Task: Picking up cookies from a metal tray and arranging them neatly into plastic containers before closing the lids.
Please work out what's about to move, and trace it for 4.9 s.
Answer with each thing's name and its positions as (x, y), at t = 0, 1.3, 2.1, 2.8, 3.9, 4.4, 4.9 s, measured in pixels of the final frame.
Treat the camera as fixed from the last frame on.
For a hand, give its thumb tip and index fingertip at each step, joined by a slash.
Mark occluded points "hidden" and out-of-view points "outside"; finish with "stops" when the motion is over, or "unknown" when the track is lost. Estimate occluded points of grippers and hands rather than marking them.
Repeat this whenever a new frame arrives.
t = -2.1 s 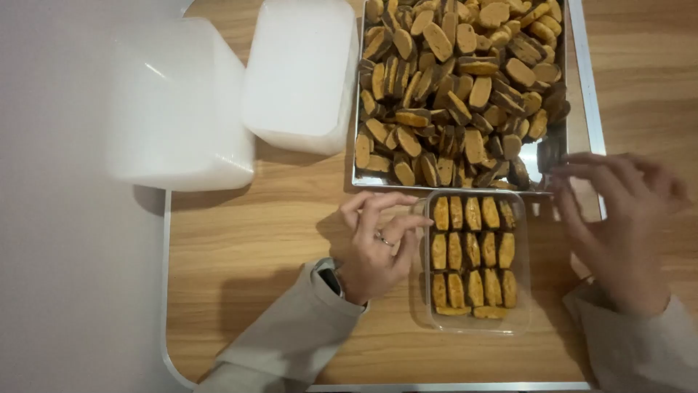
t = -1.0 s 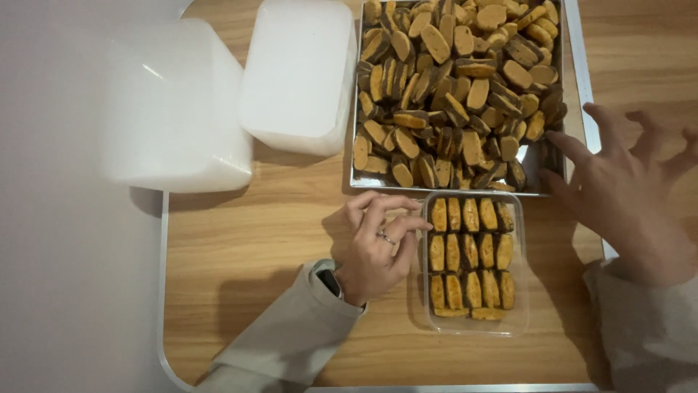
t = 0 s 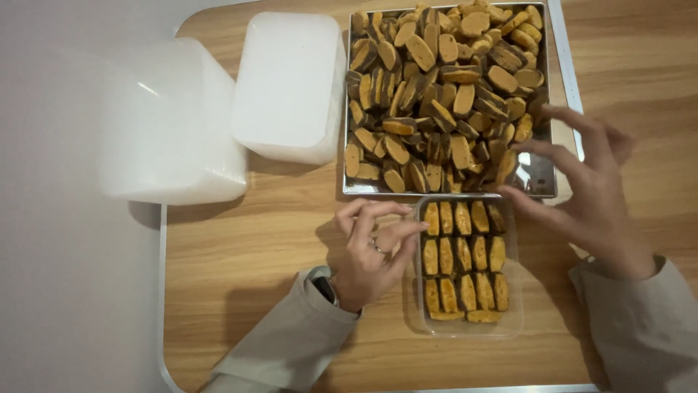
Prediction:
chocolate-edged oval cookie: (506, 168) (450, 267) (449, 266) (476, 300) (487, 318) stops
left hand: (421, 234)/(422, 224) (454, 284)/(438, 251) (453, 284)/(436, 252) (439, 283)/(442, 257) (434, 278)/(437, 259) stops
right hand: (502, 194)/(516, 150) (472, 286)/(462, 252) (466, 277)/(463, 252) (496, 313)/(486, 296) (512, 313)/(510, 304) (509, 313)/(490, 300) (507, 302)/(487, 290)

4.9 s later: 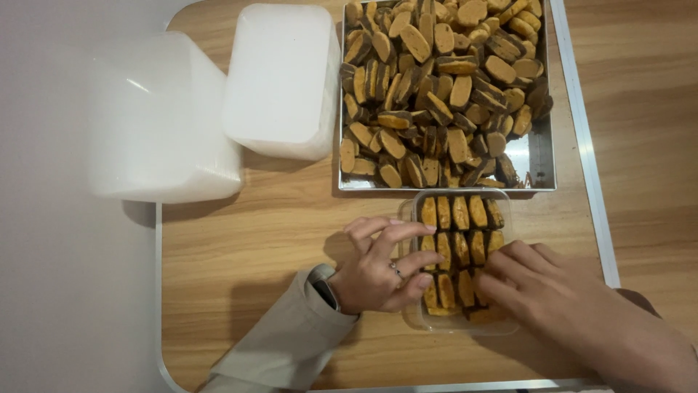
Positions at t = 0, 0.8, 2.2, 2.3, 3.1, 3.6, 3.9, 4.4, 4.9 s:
chocolate-edged oval cookie: (496, 144) (496, 144) (494, 143) (494, 144) (492, 167) (458, 214) (445, 226) (437, 239) (433, 242)
left hand: (430, 274)/(438, 255) (431, 275)/(441, 255) (430, 265)/(437, 255) (429, 264)/(438, 256) (435, 259)/(431, 245) (440, 264)/(425, 228) (441, 268)/(422, 232) (435, 262)/(424, 230) (434, 264)/(413, 240)
right hand: (506, 299)/(486, 287) (491, 332)/(465, 308) (502, 156)/(506, 133) (500, 156)/(505, 135) (499, 170)/(517, 159) (459, 226)/(475, 220) (448, 239)/(453, 237) (455, 254)/(442, 257) (446, 260)/(461, 225)

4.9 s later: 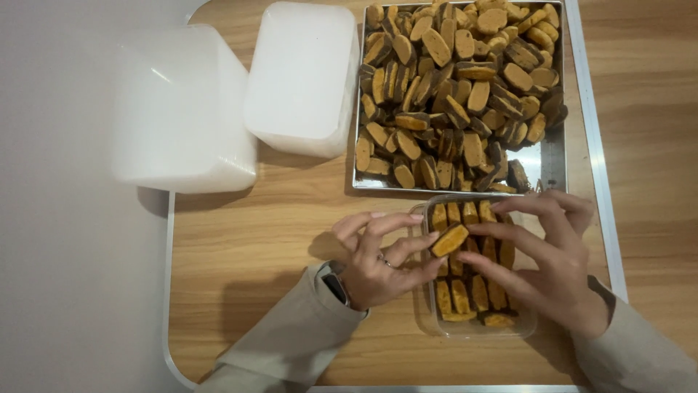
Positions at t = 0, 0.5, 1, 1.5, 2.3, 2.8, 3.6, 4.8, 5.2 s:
chocolate-edged oval cookie: (449, 241) (453, 249) (464, 256) (476, 266) (463, 314) (464, 317) (464, 324) (532, 176) (529, 168)
left hand: (447, 264)/(426, 240) (457, 273)/(416, 250) (458, 284)/(441, 258) (445, 302)/(440, 273) (425, 282)/(433, 268) (423, 270)/(435, 264) stops
right hand: (459, 261)/(476, 226) (467, 266)/(460, 239) (472, 272)/(465, 251) (484, 279)/(469, 255) (466, 331)/(460, 321) (467, 327)/(464, 327) (461, 326)/(471, 324) (535, 179)/(549, 164) (531, 163)/(548, 157)

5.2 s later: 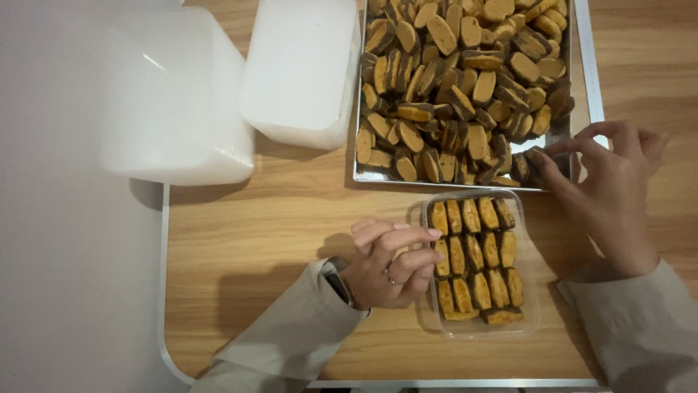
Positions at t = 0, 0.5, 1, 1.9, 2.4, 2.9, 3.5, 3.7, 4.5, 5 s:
chocolate-edged oval cookie: (538, 162) (554, 150) (541, 155) (546, 150) stops
dark chocolate-coated cookie: (520, 168) (520, 168) (520, 168) (524, 162) (554, 177) (479, 316) (461, 322) stops
left hand: (426, 260)/(435, 256) (425, 257)/(434, 255) (428, 256)/(435, 253) (430, 259)/(437, 253) (428, 256)/(436, 255) (426, 255)/(432, 249) (424, 256)/(432, 248) (424, 254)/(434, 250) (427, 250)/(430, 249) (447, 246)/(456, 240)
right hand: (536, 156)/(553, 150) (532, 137)/(552, 131) (526, 170)/(545, 157) (527, 172)/(543, 152) (565, 185)/(557, 196) (491, 338)/(478, 314) (460, 341)/(475, 316) (463, 330)/(479, 317) (494, 281)/(491, 268) (500, 248)/(481, 216)

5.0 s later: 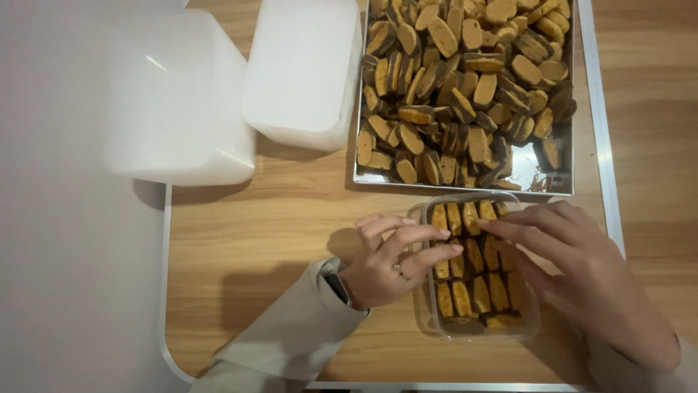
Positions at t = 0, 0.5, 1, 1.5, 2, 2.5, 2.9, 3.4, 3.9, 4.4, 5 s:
clear plastic lid: (301, 61) (301, 61) (301, 61) (297, 82) (288, 87) (244, 84) (273, 95) (300, 74) (410, 162) (473, 191) (503, 190)
left hand: (449, 250)/(458, 245) (393, 191)/(396, 181) (323, 144)/(316, 125) (317, 146)/(320, 141) (295, 164)/(284, 155) (199, 166)/(205, 175) (240, 146)/(227, 157) (295, 170)/(260, 169) (399, 235)/(395, 244) (446, 283)/(470, 281) (402, 258)/(402, 242)
right hand: (502, 253)/(483, 221) (498, 249)/(490, 213) (509, 237)/(499, 212) (509, 236)/(501, 212) (511, 237)/(504, 212) (511, 238)/(502, 212) (514, 239)/(503, 213) (516, 231)/(514, 194) (529, 228)/(509, 191) (519, 232)/(515, 221) (550, 219)/(546, 208)

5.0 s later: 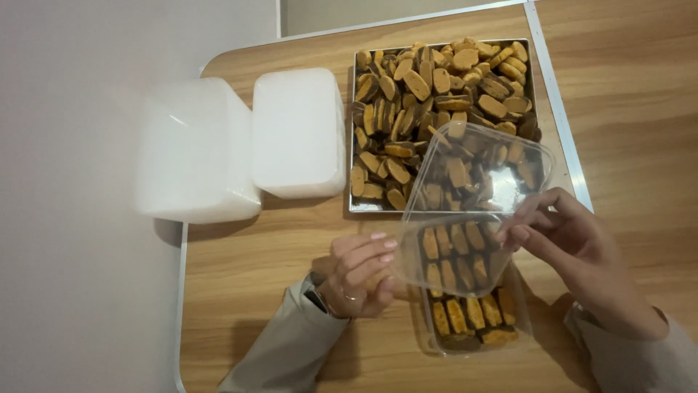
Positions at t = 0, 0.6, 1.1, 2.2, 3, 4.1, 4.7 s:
clear plastic container of cookies: (472, 286) (472, 286) (472, 286) (468, 290) (463, 298) (458, 317) (459, 318)
clear plastic lid: (471, 210) (465, 251) (471, 278) (468, 286) (463, 294) (457, 313) (457, 315)
left hand: (389, 276)/(388, 262) (413, 280)/(409, 284) (426, 280)/(411, 311) (426, 291)/(416, 317) (421, 296)/(409, 304) (426, 284)/(424, 283) (429, 280)/(426, 283)
right hand: (518, 233)/(514, 224) (512, 249)/(500, 240) (515, 273)/(503, 268) (495, 269)/(514, 281) (493, 284)/(506, 300) (503, 377)/(450, 291) (489, 372)/(438, 277)

